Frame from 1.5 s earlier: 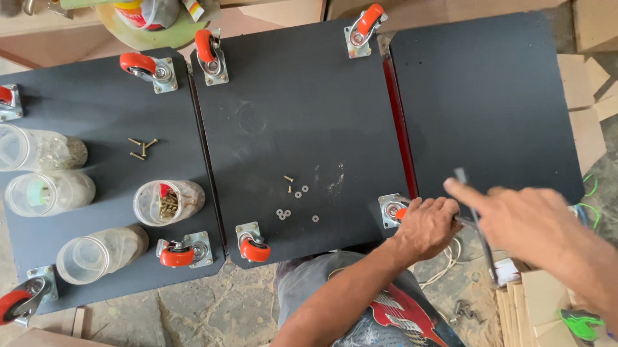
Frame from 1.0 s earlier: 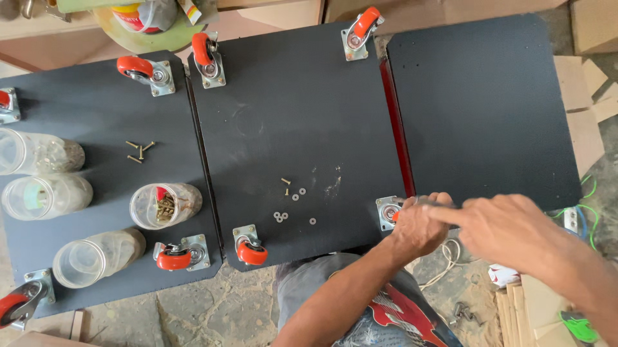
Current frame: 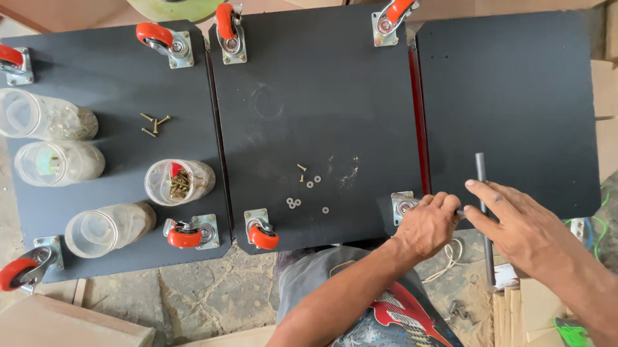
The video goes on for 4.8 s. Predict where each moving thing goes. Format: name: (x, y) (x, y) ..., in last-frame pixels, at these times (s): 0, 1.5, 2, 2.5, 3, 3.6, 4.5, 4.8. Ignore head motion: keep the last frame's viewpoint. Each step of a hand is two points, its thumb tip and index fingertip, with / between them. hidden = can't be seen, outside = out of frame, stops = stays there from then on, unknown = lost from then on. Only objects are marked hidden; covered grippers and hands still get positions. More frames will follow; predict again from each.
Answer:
metal T-handle socket wrench: (468, 214) (463, 217) (463, 216) (458, 214) (457, 211) (294, 240) (269, 232) (258, 237)
left hand: (458, 216)/(452, 210) (459, 221)/(456, 202) (455, 218)/(452, 207) (445, 210)/(445, 210) (450, 211)/(446, 203) (293, 238)/(291, 235) (277, 229)/(273, 226) (273, 234)/(266, 229)
right hand: (512, 216)/(474, 208) (468, 262)/(499, 260) (465, 271)/(494, 259) (478, 291)/(494, 274) (482, 223)/(451, 191) (305, 239)/(286, 243) (274, 234)/(250, 240) (261, 249)/(242, 225)

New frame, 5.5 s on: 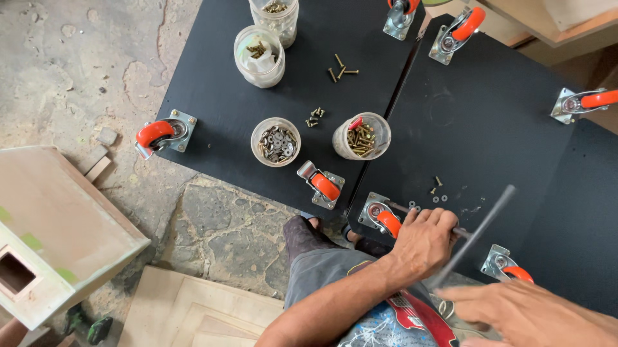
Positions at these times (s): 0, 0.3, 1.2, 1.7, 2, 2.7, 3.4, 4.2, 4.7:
metal T-handle socket wrench: (464, 234) (459, 231) (460, 238) (460, 237) (453, 228) (455, 227) (441, 231) (440, 222) (435, 224)
left hand: (454, 234)/(450, 229) (451, 229)/(445, 227) (449, 236)/(444, 233) (451, 239)/(445, 231) (438, 227)/(436, 224) (438, 225)/(433, 223) (439, 228)/(429, 223) (425, 220)/(422, 215) (424, 219)/(419, 215)
right hand: outside/(493, 332) (475, 325)/(490, 314) (491, 282)/(507, 268) (462, 309)/(490, 299) (472, 295)/(473, 279) (472, 246)/(445, 228) (431, 290)/(459, 284) (442, 323)/(467, 318) (441, 328)/(463, 313)

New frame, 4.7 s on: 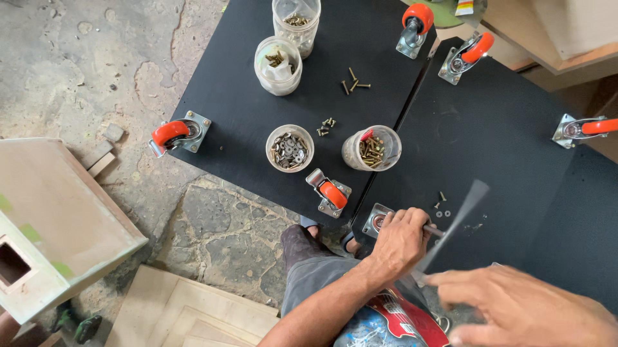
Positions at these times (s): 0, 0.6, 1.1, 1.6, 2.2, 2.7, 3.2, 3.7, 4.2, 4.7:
metal T-handle socket wrench: (441, 234) (438, 214) (439, 228) (452, 242) (445, 229) (476, 257) (525, 287) (531, 296) (549, 309) (534, 319)
left hand: (429, 230)/(425, 226) (425, 222)/(421, 220) (427, 223)/(419, 222) (443, 237)/(438, 234) (437, 233)/(436, 225) (484, 266)/(479, 252) (382, 204)/(368, 206) (368, 204)/(365, 205) (366, 202)/(364, 201) (364, 202)/(363, 202)
right hand: (448, 337)/(470, 323) (440, 293)/(457, 284) (437, 322)/(445, 306) (468, 276)/(482, 257) (449, 276)/(457, 268) (478, 280)/(497, 262) (551, 310)/(554, 304) (548, 324)/(547, 312) (558, 331)/(559, 317) (544, 339)/(545, 333)

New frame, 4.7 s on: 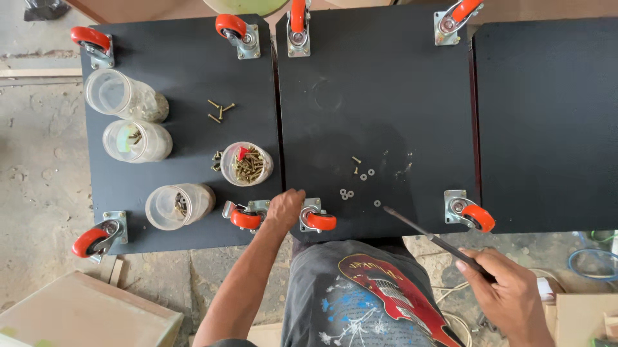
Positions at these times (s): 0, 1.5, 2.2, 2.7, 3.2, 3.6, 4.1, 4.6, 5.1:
metal T-handle socket wrench: (450, 249) (436, 233) (423, 223) (411, 221) (337, 213) (308, 212) (315, 220) stops
left hand: (297, 202)/(298, 202) (297, 201)/(297, 203) (303, 205)/(305, 204) (299, 203)/(299, 202) (290, 208)/(299, 185) (302, 216)/(308, 202) (306, 216)/(305, 199) (310, 215)/(312, 209) (316, 214)/(319, 204)
right hand: (463, 266)/(465, 257) (452, 255)/(454, 243) (434, 240)/(434, 229) (423, 237)/(421, 220) (345, 218)/(344, 215) (307, 218)/(304, 218) (305, 218)/(302, 229) (317, 305)/(336, 295) (308, 333)/(337, 323)

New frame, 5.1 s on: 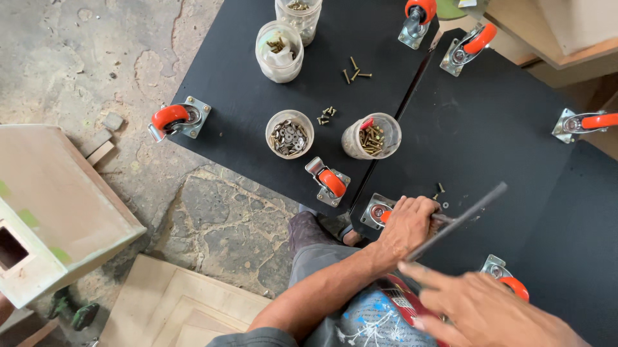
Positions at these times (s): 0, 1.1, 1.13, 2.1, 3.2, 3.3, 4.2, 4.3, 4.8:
metal T-handle socket wrench: (450, 222) (443, 221) (445, 221) (433, 215) (534, 9) (528, 4) outside outside outside
left hand: (439, 219)/(437, 211) (430, 216)/(426, 215) (430, 217)/(426, 215) (424, 210)/(416, 208) (267, 183)/(245, 193) (269, 172)/(248, 188) (275, 175)/(252, 192) stops
right hand: (418, 323)/(451, 327) (439, 333)/(452, 330) (439, 306)/(453, 303) (470, 250)/(444, 249) (593, 2)/(567, 8) outside outside outside outside

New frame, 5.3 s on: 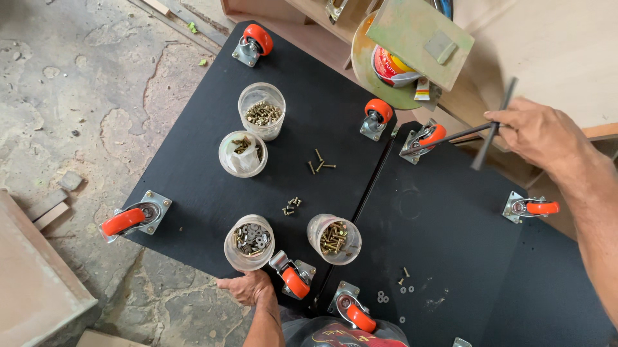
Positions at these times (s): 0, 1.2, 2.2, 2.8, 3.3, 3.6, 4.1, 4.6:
metal T-handle socket wrench: (478, 129) (476, 142) (456, 125) (472, 133) (463, 132) (476, 109) (478, 141) (475, 131)
left hand: (240, 266)/(216, 283) (467, 161)/(455, 155) (444, 154)/(442, 144) (447, 153)/(451, 139) (440, 163)/(428, 158) (438, 158)/(431, 131) (465, 145)/(450, 149) (456, 143)/(446, 143)
right hand: (502, 132)/(489, 118) (502, 125)/(517, 149) (494, 131)/(500, 156) (478, 128)/(467, 158) (502, 129)/(513, 162) (495, 130)/(494, 149) (502, 134)/(489, 115) (518, 124)/(494, 107)

